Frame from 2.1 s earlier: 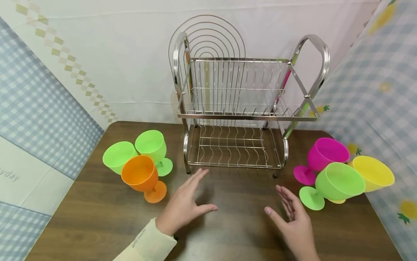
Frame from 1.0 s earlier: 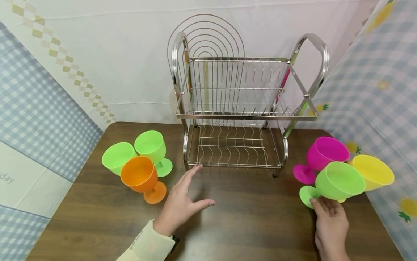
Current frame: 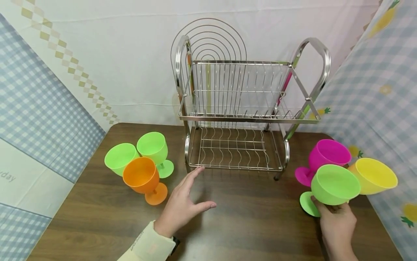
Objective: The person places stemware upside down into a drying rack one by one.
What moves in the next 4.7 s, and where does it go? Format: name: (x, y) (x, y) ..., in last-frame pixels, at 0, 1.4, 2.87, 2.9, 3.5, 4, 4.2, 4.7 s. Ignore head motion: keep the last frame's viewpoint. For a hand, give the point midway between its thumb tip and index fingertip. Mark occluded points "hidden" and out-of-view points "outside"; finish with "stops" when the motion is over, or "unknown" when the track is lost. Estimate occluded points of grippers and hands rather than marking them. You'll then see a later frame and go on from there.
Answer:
green plastic goblet: (331, 188) (254, 218) (247, 202) stops
left hand: (211, 185) (234, 210) (229, 203) stops
right hand: (317, 192) (266, 210) (275, 208) (275, 208) (256, 200) stops

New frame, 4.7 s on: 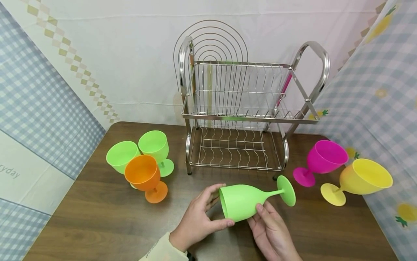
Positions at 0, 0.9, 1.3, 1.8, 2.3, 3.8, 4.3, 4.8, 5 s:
green plastic goblet: (248, 200) (251, 200) (255, 199) (266, 194) (292, 183) (335, 137) (337, 128) (339, 118) (338, 115)
right hand: (257, 198) (258, 197) (262, 196) (274, 190) (299, 181) (341, 137) unknown

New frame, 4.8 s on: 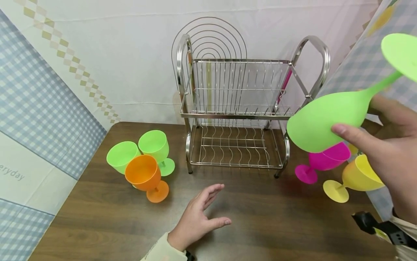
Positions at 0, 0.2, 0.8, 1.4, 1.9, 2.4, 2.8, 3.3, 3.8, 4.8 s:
green plastic goblet: (339, 115) (338, 112) (333, 103) (330, 95) (326, 91) (323, 86) (320, 84) (316, 80) (305, 80) (291, 77)
right hand: (344, 112) (343, 109) (339, 99) (335, 90) (331, 88) (327, 82) (324, 79) (319, 74) (306, 74) (294, 67)

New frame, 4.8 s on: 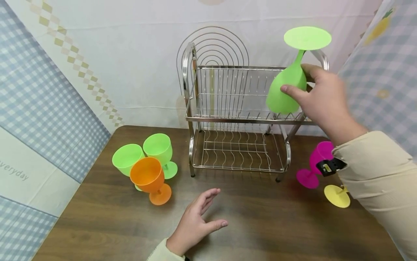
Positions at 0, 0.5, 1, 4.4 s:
green plastic goblet: (291, 83) (286, 90) (285, 89) (282, 91)
right hand: (294, 74) (287, 88) (287, 90) (273, 192)

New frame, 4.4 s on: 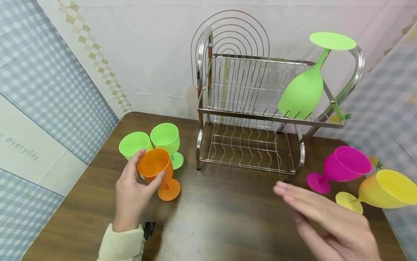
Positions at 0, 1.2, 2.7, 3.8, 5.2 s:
orange plastic goblet: (158, 172) (229, 202) (247, 189) (253, 164) (280, 169)
left hand: (156, 163) (217, 188) (235, 185) (229, 169) (203, 153)
right hand: (288, 205) (237, 203) (248, 190) (265, 171) (286, 172)

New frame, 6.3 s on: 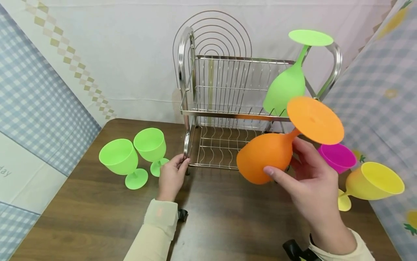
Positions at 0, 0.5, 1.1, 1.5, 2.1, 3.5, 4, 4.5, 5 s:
orange plastic goblet: (273, 152) (270, 148) (269, 141) (268, 138) (267, 134) (263, 129) (263, 127) (262, 124) (263, 121)
right hand: (277, 154) (275, 148) (274, 141) (272, 138) (270, 132) (265, 125) (265, 123) (265, 120) (265, 118)

